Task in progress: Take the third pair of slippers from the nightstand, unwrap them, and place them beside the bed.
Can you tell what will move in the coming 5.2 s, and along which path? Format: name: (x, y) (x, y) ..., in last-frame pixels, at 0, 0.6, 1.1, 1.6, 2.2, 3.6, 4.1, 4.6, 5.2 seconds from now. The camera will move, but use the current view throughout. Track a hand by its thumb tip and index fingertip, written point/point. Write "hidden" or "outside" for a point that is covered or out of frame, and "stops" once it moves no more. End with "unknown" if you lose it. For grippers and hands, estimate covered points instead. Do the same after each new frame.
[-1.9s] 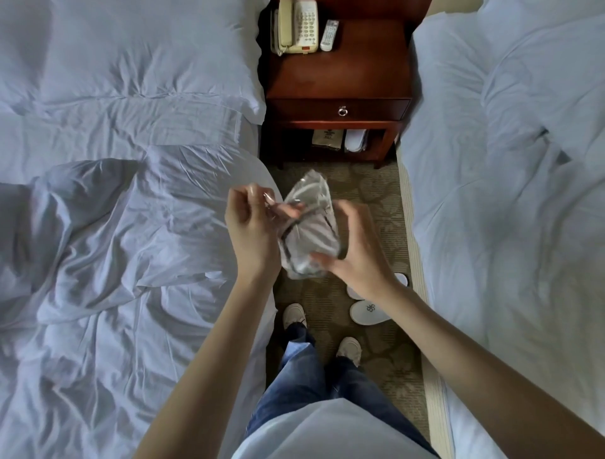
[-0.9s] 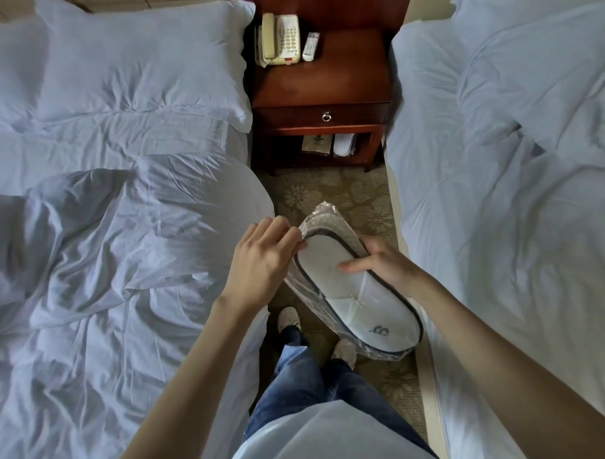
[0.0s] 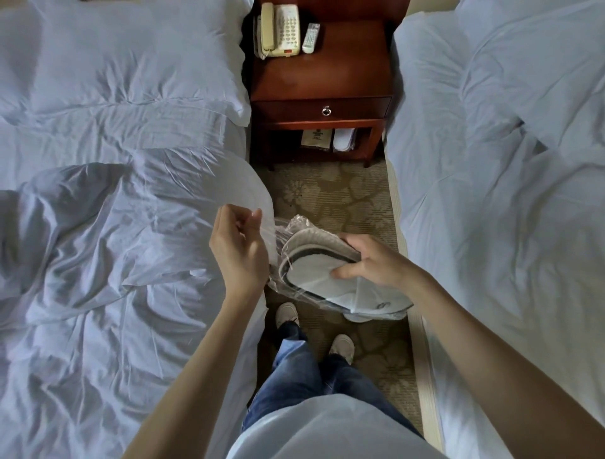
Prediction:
dark-trimmed white slipper with logo: (344, 284) (370, 258) (361, 261) (345, 251) (284, 222) (267, 246) (290, 280) (327, 371) outside
dark-trimmed plain white slipper: (317, 240) (348, 202) (337, 218) (332, 216) (267, 183) (285, 260) (274, 324) (298, 367) outside
clear plastic wrapper: (333, 271) (335, 238) (339, 240) (328, 231) (299, 219) (368, 251) (364, 292) (381, 431) outside
left hand: (251, 210)/(250, 224) (233, 215)/(239, 206) (287, 216)/(297, 204) (308, 249)/(307, 221) (204, 193)/(211, 199) (232, 267)/(225, 262) (272, 309)/(267, 308) outside/(319, 434) outside
right hand: (328, 272)/(321, 249) (357, 243)/(353, 225) (345, 251)/(346, 234) (338, 245)/(339, 220) (364, 246)/(363, 230) (415, 276)/(412, 273) (398, 314)/(413, 301) (390, 448)/(408, 438) outside

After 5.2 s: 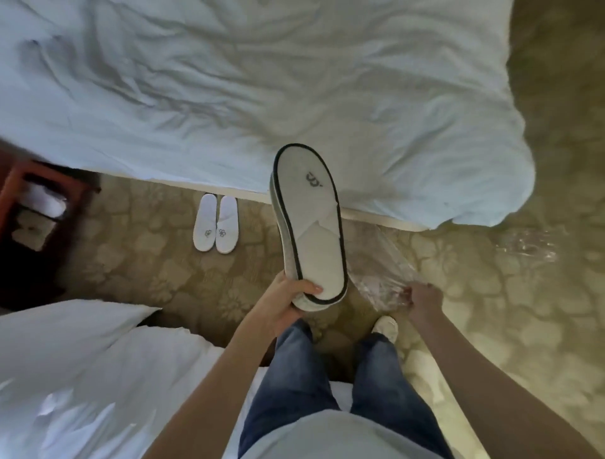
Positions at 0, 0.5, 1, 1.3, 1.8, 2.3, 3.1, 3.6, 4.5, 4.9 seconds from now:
dark-trimmed white slipper with logo: (310, 223) (531, 231) outside outside (551, 206) (391, 244) (223, 316) (180, 287) (179, 294) (192, 297)
dark-trimmed plain white slipper: (282, 232) (488, 223) (584, 174) (584, 175) (513, 211) (353, 279) (187, 356) (210, 374) (223, 315) (231, 311)
clear plastic wrapper: (378, 267) outside outside outside outside hidden hidden hidden hidden hidden
left hand: (322, 294)/(324, 268) (530, 303)/(529, 278) outside outside (580, 272)/(566, 258) (381, 304)/(383, 300) (243, 384)/(248, 371) (222, 375)/(230, 370) (242, 312)/(230, 326) (248, 313)/(230, 328)
right hand: (406, 291)/(410, 284) (602, 332)/(582, 325) outside outside (566, 198)/(540, 201) (397, 233)/(390, 227) (195, 270)/(194, 261) (181, 254)/(175, 240) (195, 271)/(198, 269) (202, 276)/(198, 273)

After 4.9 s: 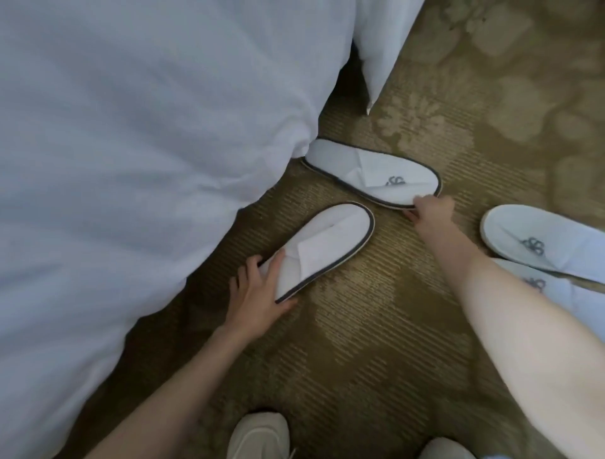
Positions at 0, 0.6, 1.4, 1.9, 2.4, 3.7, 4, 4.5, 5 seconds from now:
dark-trimmed white slipper with logo: (372, 174) (357, 263) (333, 229) (335, 229) (335, 226) (328, 223) stops
dark-trimmed plain white slipper: (317, 251) (348, 230) (391, 180) (354, 183) (351, 181) (391, 148) (391, 148) (391, 148) hidden
left hand: (298, 297)/(279, 245) (284, 255)/(305, 202) (329, 242)/(303, 195) (327, 250)/(306, 204) (329, 247)/(308, 201) unknown
right hand: (417, 203)/(423, 196) (390, 267)/(390, 256) (437, 196)/(439, 183) (404, 190)/(408, 181) (396, 195)/(413, 174) unknown

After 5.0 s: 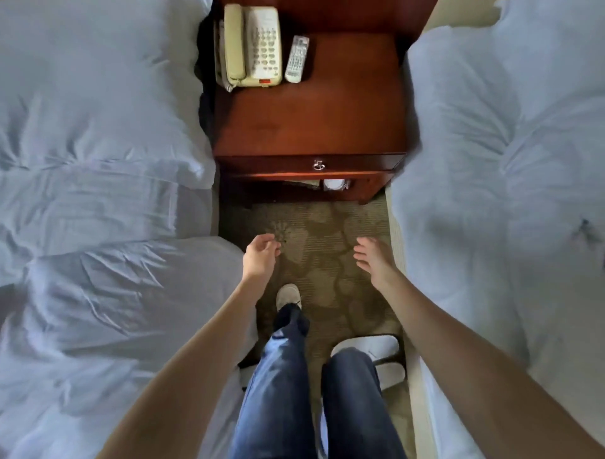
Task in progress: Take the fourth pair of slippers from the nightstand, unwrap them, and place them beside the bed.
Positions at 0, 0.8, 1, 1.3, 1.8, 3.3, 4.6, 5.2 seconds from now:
pair of all-white slippers: (335, 184) (335, 184) (333, 176) (332, 177) (325, 204) (164, 328) outside outside
clear plastic wrapper: (335, 184) (335, 184) (333, 177) (332, 178) (325, 204) (173, 334) outside outside
left hand: (271, 241)/(274, 237) (295, 214)/(298, 211) (294, 209)/(296, 206) (293, 209)/(295, 206) (306, 206)/(306, 215) (195, 407)/(181, 411) outside outside
right hand: (358, 240)/(356, 242) (329, 182)/(347, 175) (326, 180)/(346, 173) (334, 179)/(341, 177) (331, 209)/(331, 205) (174, 281)/(169, 276) outside outside

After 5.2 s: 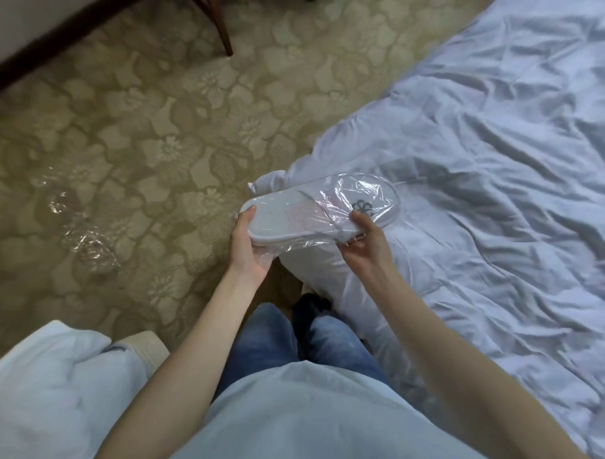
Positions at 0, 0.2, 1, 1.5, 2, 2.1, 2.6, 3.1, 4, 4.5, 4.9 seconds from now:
pair of all-white slippers: (319, 210) (338, 172) (324, 43) outside outside outside outside outside outside outside outside
clear plastic wrapper: (319, 213) (336, 176) (319, 45) outside outside outside outside outside outside outside outside
left hand: (259, 209)/(270, 205) (278, 165)/(289, 167) (284, 5)/(291, 25) outside outside outside outside outside outside outside outside
right hand: (341, 215)/(346, 210) (357, 180)/(361, 174) (338, 55)/(341, 58) outside outside outside outside outside outside outside outside

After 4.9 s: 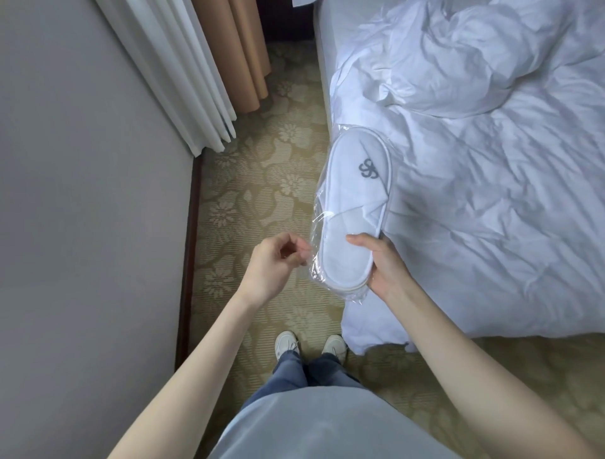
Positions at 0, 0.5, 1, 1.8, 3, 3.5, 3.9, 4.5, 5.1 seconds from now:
pair of all-white slippers: (354, 210) (366, 224) (372, 212) (366, 221) (300, 211) (270, 222) (227, 230) (226, 202) (260, 177)
clear plastic wrapper: (352, 213) (362, 227) (369, 216) (353, 231) (293, 209) (261, 222) (336, 224) (314, 281) (271, 288)
left hand: (303, 254)/(307, 254) (304, 273)/(307, 281) (348, 282)/(337, 266) (295, 286)/(302, 293) (226, 241)/(235, 231) (187, 227)/(202, 220) (142, 236)/(158, 224) (181, 237)/(182, 230) (213, 227)/(215, 213)
right hand: (344, 241)/(344, 231) (358, 232)/(363, 232) (359, 230)/(356, 230) (361, 226)/(361, 218) (383, 180)/(371, 180) (360, 199)/(357, 203) (423, 227)/(419, 225) (367, 225)/(384, 235) (270, 200)/(267, 202)

